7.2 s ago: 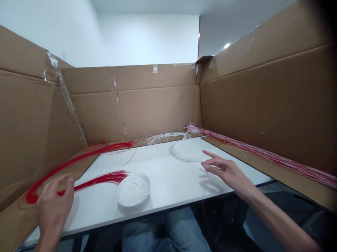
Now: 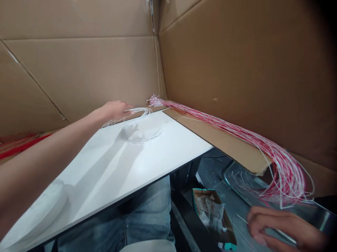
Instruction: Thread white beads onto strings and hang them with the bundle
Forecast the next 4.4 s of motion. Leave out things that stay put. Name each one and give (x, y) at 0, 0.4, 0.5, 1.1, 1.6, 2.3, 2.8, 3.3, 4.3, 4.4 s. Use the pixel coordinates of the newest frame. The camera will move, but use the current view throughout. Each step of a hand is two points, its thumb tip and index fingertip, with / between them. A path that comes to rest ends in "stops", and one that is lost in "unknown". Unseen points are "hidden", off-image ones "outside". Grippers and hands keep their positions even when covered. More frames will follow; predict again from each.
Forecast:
pair of thin red and white strings: hidden (174, 229) (133, 237) (93, 201) (54, 224) (54, 232) (52, 202) (51, 236) (43, 243) (40, 245)
left hand: (133, 113)/(132, 110) (129, 166)/(145, 136) (115, 232)/(142, 169) (70, 165)/(85, 170) (23, 199)/(64, 186) outside/(54, 200) (62, 194)/(77, 190) (25, 225)/(26, 218) (16, 222)/(23, 223) (15, 223)/(22, 224)

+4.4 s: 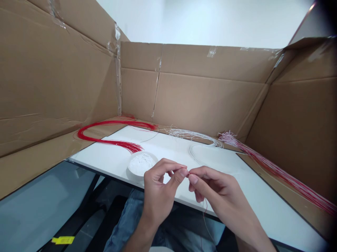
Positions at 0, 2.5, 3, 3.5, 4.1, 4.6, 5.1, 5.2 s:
pair of thin red and white strings: (199, 189) hidden hidden hidden (163, 186) (164, 188) (166, 186) (167, 185)
left hand: (187, 167)/(189, 171) (111, 217)/(108, 216) (108, 224)/(104, 221) (108, 225)/(117, 223) (161, 191)/(158, 186) (163, 192)/(162, 187) (166, 190)/(166, 190) (166, 187)/(167, 188)

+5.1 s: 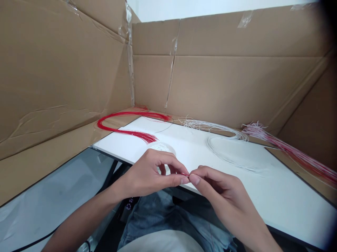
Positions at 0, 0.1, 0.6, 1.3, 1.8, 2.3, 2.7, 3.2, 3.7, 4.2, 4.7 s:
pair of thin red and white strings: (189, 176) (190, 175) (192, 171) (192, 172) (208, 175) (232, 189) (258, 187) (264, 196) (250, 175) stops
small white bead: hidden hidden hidden hidden hidden hidden hidden (206, 151) (216, 162) (213, 164) (213, 164)
left hand: (190, 180)/(189, 180) (190, 177)/(190, 178) (192, 169)/(192, 170) (190, 169)/(189, 172) (157, 146)/(153, 146) unknown
right hand: (184, 176)/(186, 189) (186, 174)/(187, 187) (191, 169)/(188, 181) (193, 170)/(190, 181) (196, 165)/(192, 174) (213, 153)/(207, 158) (243, 150)/(236, 154) (239, 150)/(230, 157) (229, 164)/(226, 178) (226, 167)/(222, 181) (227, 166)/(225, 180)

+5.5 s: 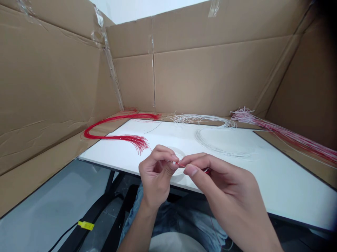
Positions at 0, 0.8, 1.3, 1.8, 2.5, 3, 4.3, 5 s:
pair of thin red and white strings: (205, 169) (202, 170) (203, 170) (203, 169) (202, 169) (204, 170) (194, 171) (194, 171)
left hand: (178, 163)/(178, 162) (180, 161)/(180, 164) (179, 161)/(181, 164) (178, 161)/(180, 162) (177, 162)/(180, 162) (180, 164)/(180, 165) (173, 169)/(176, 170) (175, 169)/(176, 170)
right hand: (185, 162)/(182, 177) (184, 163)/(185, 179) (185, 162)/(184, 178) (184, 162)/(184, 177) (184, 162)/(184, 178) (186, 162)/(184, 177) (178, 167)/(175, 182) (178, 165)/(176, 183)

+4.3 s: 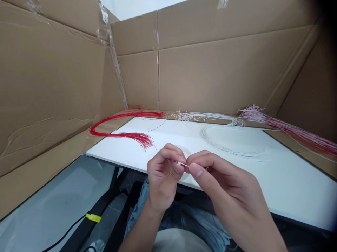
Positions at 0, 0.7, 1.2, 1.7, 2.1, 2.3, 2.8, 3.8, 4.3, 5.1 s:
pair of thin red and white strings: (205, 168) (205, 168) (205, 168) (206, 169) (208, 170) (187, 167) (207, 175) (212, 178) (213, 179) (203, 184)
small white bead: (179, 163) (179, 163) (179, 163) (180, 163) (183, 166) (179, 164) (175, 166) (184, 171) hidden hidden
left hand: (183, 165)/(186, 167) (184, 166)/(185, 166) (185, 166)/(185, 167) (185, 166)/(186, 165) (187, 167)/(188, 166) (183, 167)/(184, 165) (181, 167)/(179, 165) (186, 170)/(186, 167) (185, 169)/(186, 168) (189, 171)/(190, 167)
right hand: (188, 163)/(185, 178) (188, 162)/(186, 179) (188, 163)/(186, 180) (188, 161)/(186, 179) (187, 162)/(187, 180) (182, 164)/(183, 178) (187, 166)/(185, 182) (194, 170)/(188, 184) (194, 172)/(191, 185) (183, 166)/(179, 177)

